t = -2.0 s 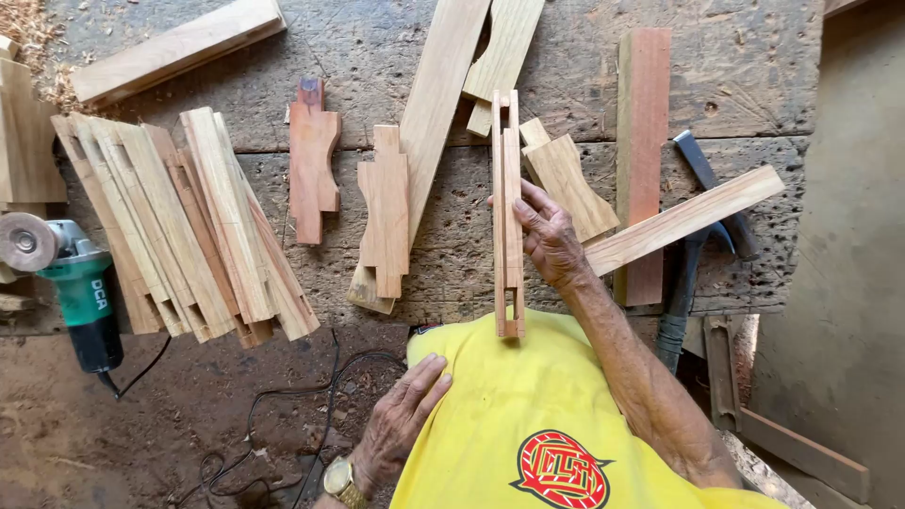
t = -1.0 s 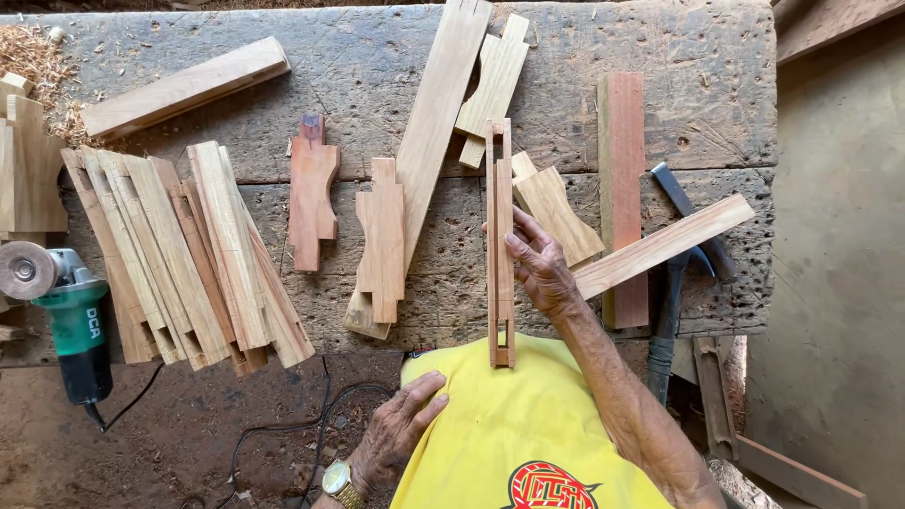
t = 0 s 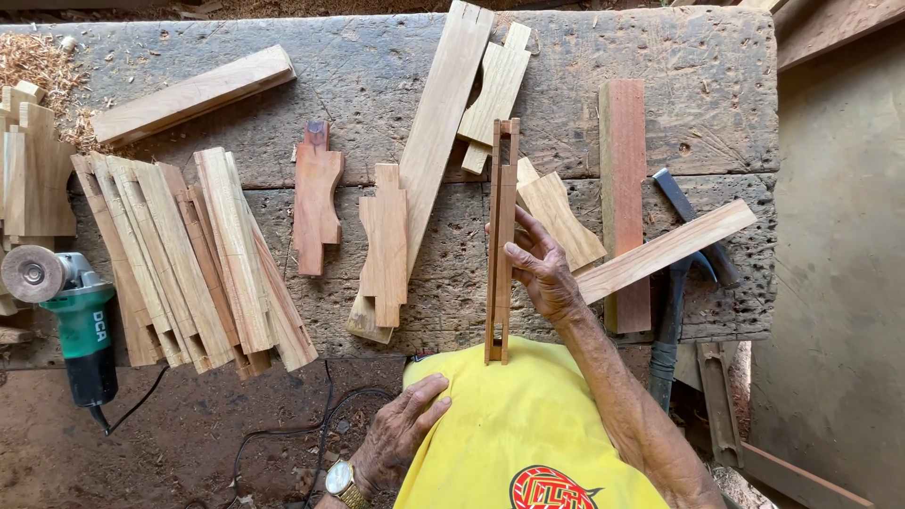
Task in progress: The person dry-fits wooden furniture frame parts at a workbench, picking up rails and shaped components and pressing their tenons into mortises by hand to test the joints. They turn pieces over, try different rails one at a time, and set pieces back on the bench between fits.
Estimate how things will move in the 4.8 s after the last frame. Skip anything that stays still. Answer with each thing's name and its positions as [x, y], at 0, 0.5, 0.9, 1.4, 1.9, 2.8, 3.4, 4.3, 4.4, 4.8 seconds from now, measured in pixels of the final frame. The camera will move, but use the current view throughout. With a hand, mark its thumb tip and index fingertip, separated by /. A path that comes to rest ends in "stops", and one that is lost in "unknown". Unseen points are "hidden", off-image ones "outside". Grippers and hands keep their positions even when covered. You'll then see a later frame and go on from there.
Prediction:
brown grooved rail with mortises: [501, 242] [505, 240] [518, 245] [517, 245] [481, 246] [486, 246] [495, 243] stops
right hand: [508, 252]/[511, 207] [514, 245]/[514, 207] [539, 210]/[522, 215] [535, 212]/[518, 218] [490, 198]/[474, 211] [495, 201]/[485, 214] [520, 199]/[481, 209] [510, 201]/[473, 215] [516, 201]/[476, 215] [512, 201]/[488, 215]

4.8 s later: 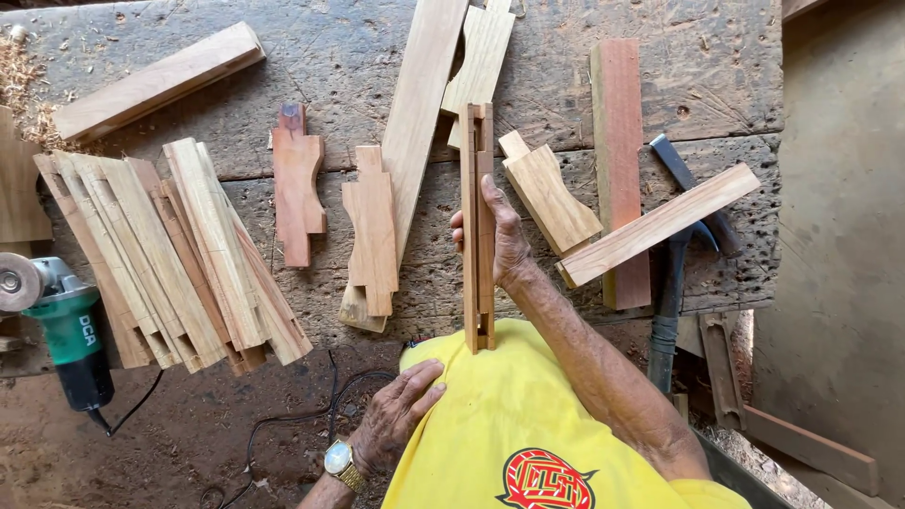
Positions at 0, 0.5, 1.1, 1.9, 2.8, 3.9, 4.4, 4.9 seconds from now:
brown grooved rail with mortises: [478, 228] [479, 229] [476, 235] [485, 232] [486, 232] [639, 217] [639, 209] [629, 213]
pinkish-tan curved piece with tenons: [371, 230] [371, 230] [371, 230] [371, 230] [371, 230] [371, 230] [357, 210] [299, 209]
left hand: [438, 411]/[446, 387] [438, 409]/[446, 388] [435, 416]/[441, 391] [434, 413]/[440, 390] [435, 412]/[441, 389] [542, 186]/[516, 210] [372, 216]/[295, 217] [323, 245]/[275, 229]
right hand: [492, 181]/[469, 197] [492, 185]/[475, 198] [490, 188]/[472, 200] [502, 187]/[484, 199] [500, 187]/[485, 200] [688, 153]/[622, 175] [644, 160]/[633, 175] [637, 172]/[625, 176]

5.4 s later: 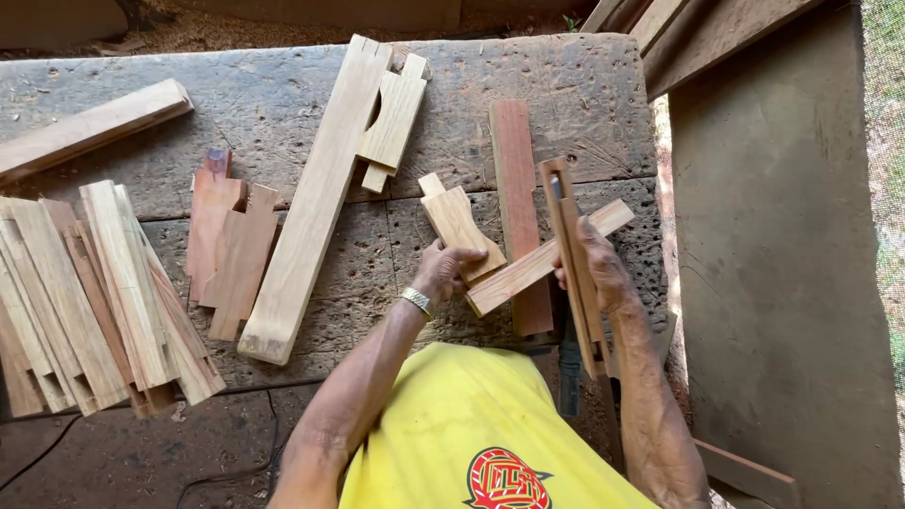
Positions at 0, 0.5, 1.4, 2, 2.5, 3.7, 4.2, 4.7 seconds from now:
brown grooved rail with mortises: [577, 269] [546, 280] [506, 277] [524, 271] [555, 250] [476, 244] [392, 224] [388, 221]
pale L-shaped assembly of rail and curved piece: [526, 270] [395, 287] [332, 308] [306, 327] [335, 306] [249, 312] [244, 325] [254, 331]
reddish plank with a pale edge: [519, 216] [519, 216] [519, 216] [519, 216] [540, 209] [518, 219] stops
left hand: [483, 254]/[460, 241] [364, 270]/[353, 213] [330, 297]/[310, 244] [338, 294]/[319, 267] [341, 279]/[317, 265] [322, 267]/[289, 224] [313, 241]/[276, 178] [324, 241]/[275, 167]
right hand: [582, 214]/[562, 238] [505, 274]/[539, 236] [482, 274]/[491, 251] [484, 262]/[519, 243] [525, 240]/[558, 215] [462, 211]/[455, 216] [376, 210]/[365, 197] [377, 227]/[348, 191]

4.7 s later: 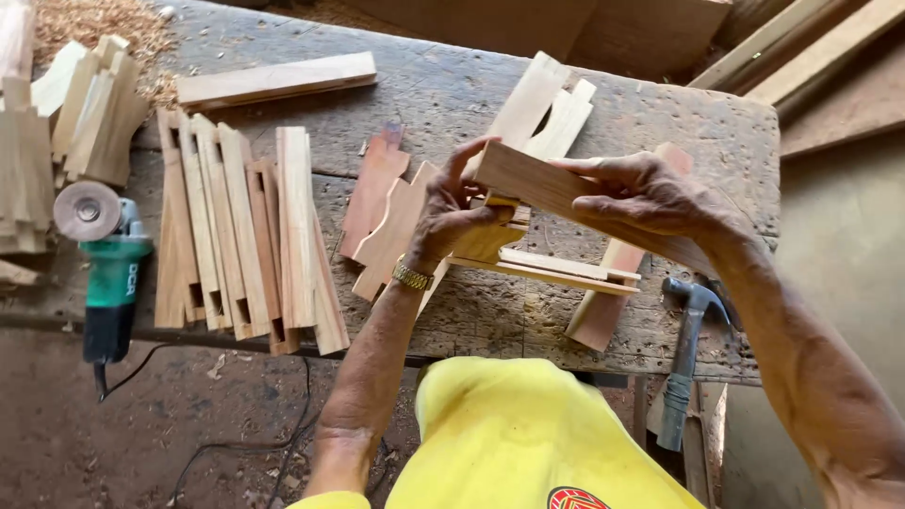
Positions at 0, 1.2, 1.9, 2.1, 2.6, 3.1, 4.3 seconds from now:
brown grooved rail with mortises: [594, 208] [601, 211] [607, 215] [594, 273] [572, 349] [570, 348] [573, 373]
pale L-shaped assembly of rail and curved piece: [520, 264] [527, 260] [529, 269] [514, 278] [498, 247] [497, 248] [510, 256]
left hand: [509, 211]/[491, 133] [500, 216]/[491, 169] [492, 218]/[478, 195] [480, 273]/[466, 237] [462, 358]/[451, 338] [461, 356]/[463, 322] [459, 357]/[454, 351]
right hand: [584, 210]/[561, 172] [603, 221]/[598, 180] [605, 219]/[601, 186] [589, 265]/[578, 224] [576, 369]/[538, 331] [576, 372]/[541, 332] [560, 396]/[615, 385]

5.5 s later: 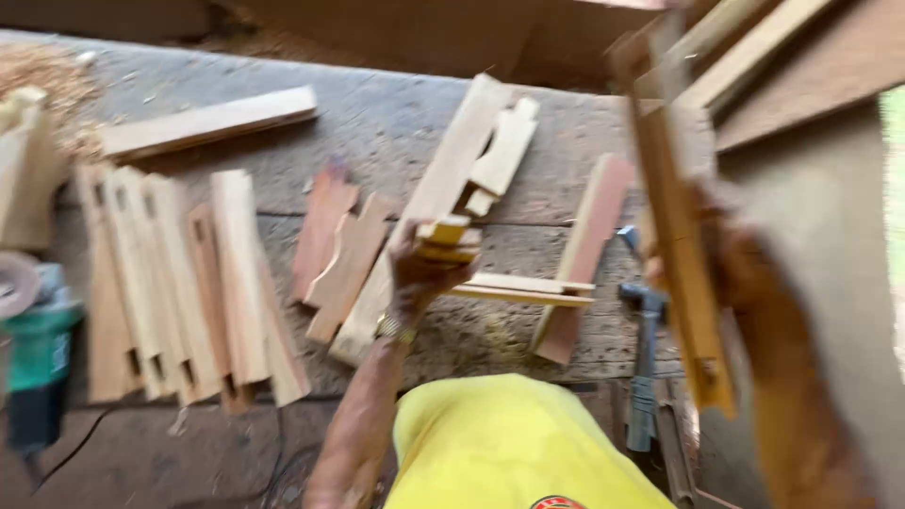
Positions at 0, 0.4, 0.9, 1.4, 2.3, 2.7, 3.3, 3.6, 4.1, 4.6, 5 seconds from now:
brown grooved rail with mortises: [676, 226] [614, 300] [601, 289] [612, 283] [623, 281] [615, 280] [628, 277] [629, 268] [632, 211] [589, 223] [588, 225]
pale L-shaped assembly of rail and curved piece: [492, 287] [491, 284] [496, 280] [498, 277] [496, 274] [498, 278] [501, 278] [501, 277] [499, 273] [510, 281] [509, 281]
left hand: [473, 265]/[441, 229] [485, 259]/[432, 209] [495, 258]/[453, 216] [492, 250]/[456, 214] [489, 253]/[455, 220] [485, 253]/[450, 223] [483, 255]/[448, 226] [487, 269]/[441, 222] [476, 274]/[439, 253] stops
right hand: [731, 230]/[691, 193] [625, 250]/[563, 248] [610, 242]/[555, 241] [611, 238]/[566, 266] [612, 239]/[586, 290] [617, 241]/[569, 231] [644, 239]/[595, 225] [653, 235]/[596, 235] [621, 197]/[597, 205] [572, 198]/[560, 209] [567, 200]/[557, 211]

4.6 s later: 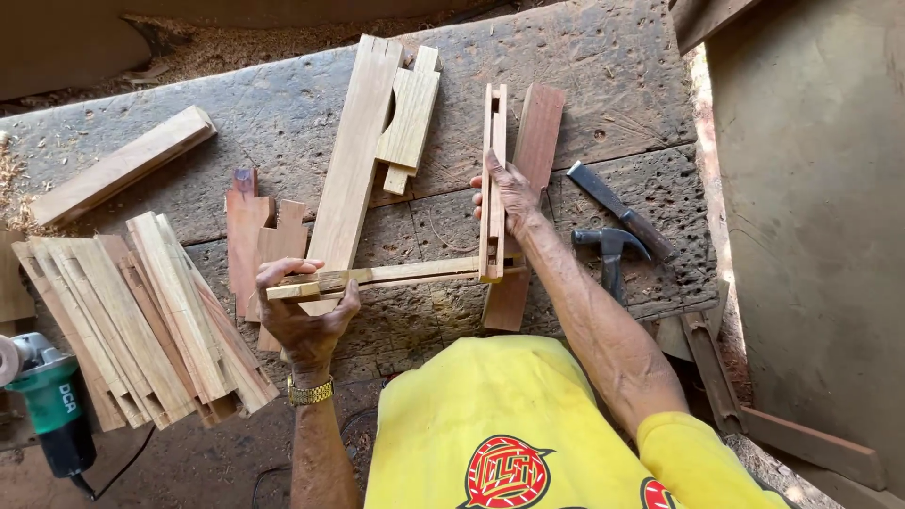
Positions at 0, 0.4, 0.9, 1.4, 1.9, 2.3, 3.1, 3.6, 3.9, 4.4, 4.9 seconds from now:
brown grooved rail with mortises: [493, 182] [492, 185] [482, 182] [489, 135] [424, 168] [341, 194] [171, 168] [165, 160] stops
pale L-shaped assembly of rail and curved piece: [393, 274] [393, 274] [384, 273] [374, 263] [344, 282] [308, 301] [237, 302] [392, 272] [404, 267] [397, 271] [390, 271]
reddish-brown grooved rail with mortises: [172, 335] [172, 335] [172, 335] [172, 335] [172, 335] [172, 335] [172, 335] [172, 335] [139, 326] [167, 357] [83, 425]
left hand: [356, 274]/[305, 264] [354, 275]/[301, 264] [351, 273]/[299, 245] [326, 282]/[306, 277] [309, 293]/[274, 285] [303, 295]/[242, 265] [267, 316]/[233, 292] [151, 343]/[140, 359] [147, 400]/[158, 398] [203, 435]/[189, 443] [205, 470]/[150, 418]
right hand: [493, 150]/[492, 162] [487, 154]/[489, 165] [481, 155]/[485, 170] [473, 148]/[502, 114] [430, 188]/[434, 151] [355, 205]/[351, 171] [219, 171]/[180, 145] [419, 290]/[402, 224] [427, 286]/[422, 244] [430, 303]/[421, 244] [434, 279]/[418, 251]

